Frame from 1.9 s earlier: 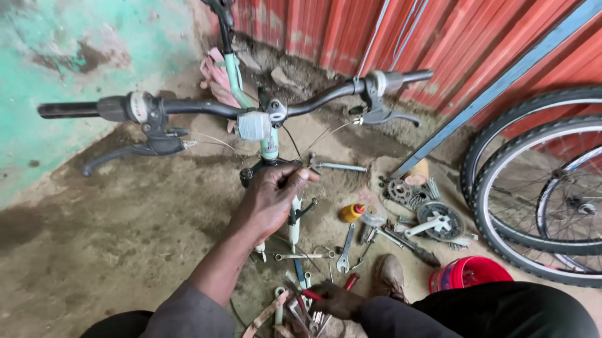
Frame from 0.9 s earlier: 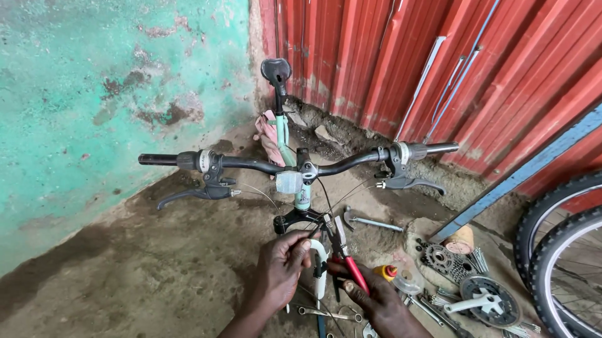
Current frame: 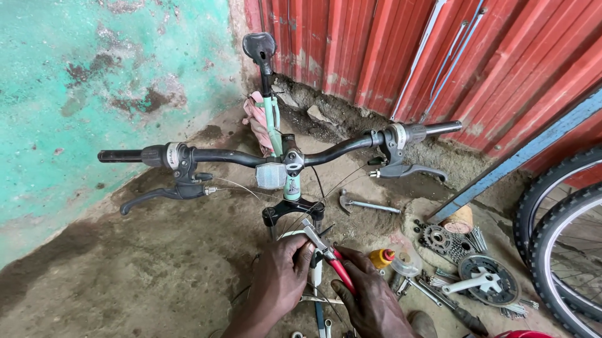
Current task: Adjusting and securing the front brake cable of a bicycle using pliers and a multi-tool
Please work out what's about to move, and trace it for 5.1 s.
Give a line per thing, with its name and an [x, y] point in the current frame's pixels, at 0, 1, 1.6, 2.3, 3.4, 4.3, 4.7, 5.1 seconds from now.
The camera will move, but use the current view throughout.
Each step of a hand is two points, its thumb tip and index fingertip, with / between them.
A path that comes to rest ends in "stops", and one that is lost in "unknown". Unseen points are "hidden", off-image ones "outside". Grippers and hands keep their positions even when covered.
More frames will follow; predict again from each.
brake cable with black housing: [299, 249] [298, 253] [298, 254] [298, 253] [289, 268] [290, 258] [290, 259] [294, 254]
left hand: [309, 247]/[314, 253] [309, 253]/[311, 257] [309, 252]/[309, 259] [310, 251]/[307, 248] [267, 233]/[273, 232] [309, 256]/[308, 249] [307, 255]/[306, 250] [310, 253]/[302, 244]
right hand: [335, 282]/[331, 257] [331, 288]/[326, 274] [328, 289]/[324, 274] [328, 288]/[320, 272] [335, 288]/[330, 282] [329, 291]/[324, 281] [328, 292]/[325, 289] [327, 290]/[326, 282]

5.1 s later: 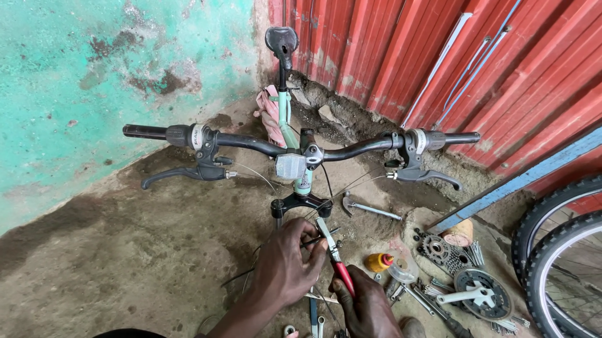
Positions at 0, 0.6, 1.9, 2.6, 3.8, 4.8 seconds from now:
red-handled pliers: [337, 259] [333, 265] [348, 266] [351, 263] hidden hidden
brake cable with black housing: [303, 246] [304, 255] [278, 274] hidden hidden hidden
left hand: [320, 246]/[312, 236] [336, 248]/[310, 252] [345, 233]/[329, 240] [340, 233]/[338, 248] [341, 284]/[352, 270] [363, 292]/[376, 297]
right hand: [332, 284]/[331, 276] [324, 291]/[320, 268] [342, 273]/[342, 282] [345, 270]/[347, 270] [341, 304]/[347, 277] [339, 303]/[338, 294]

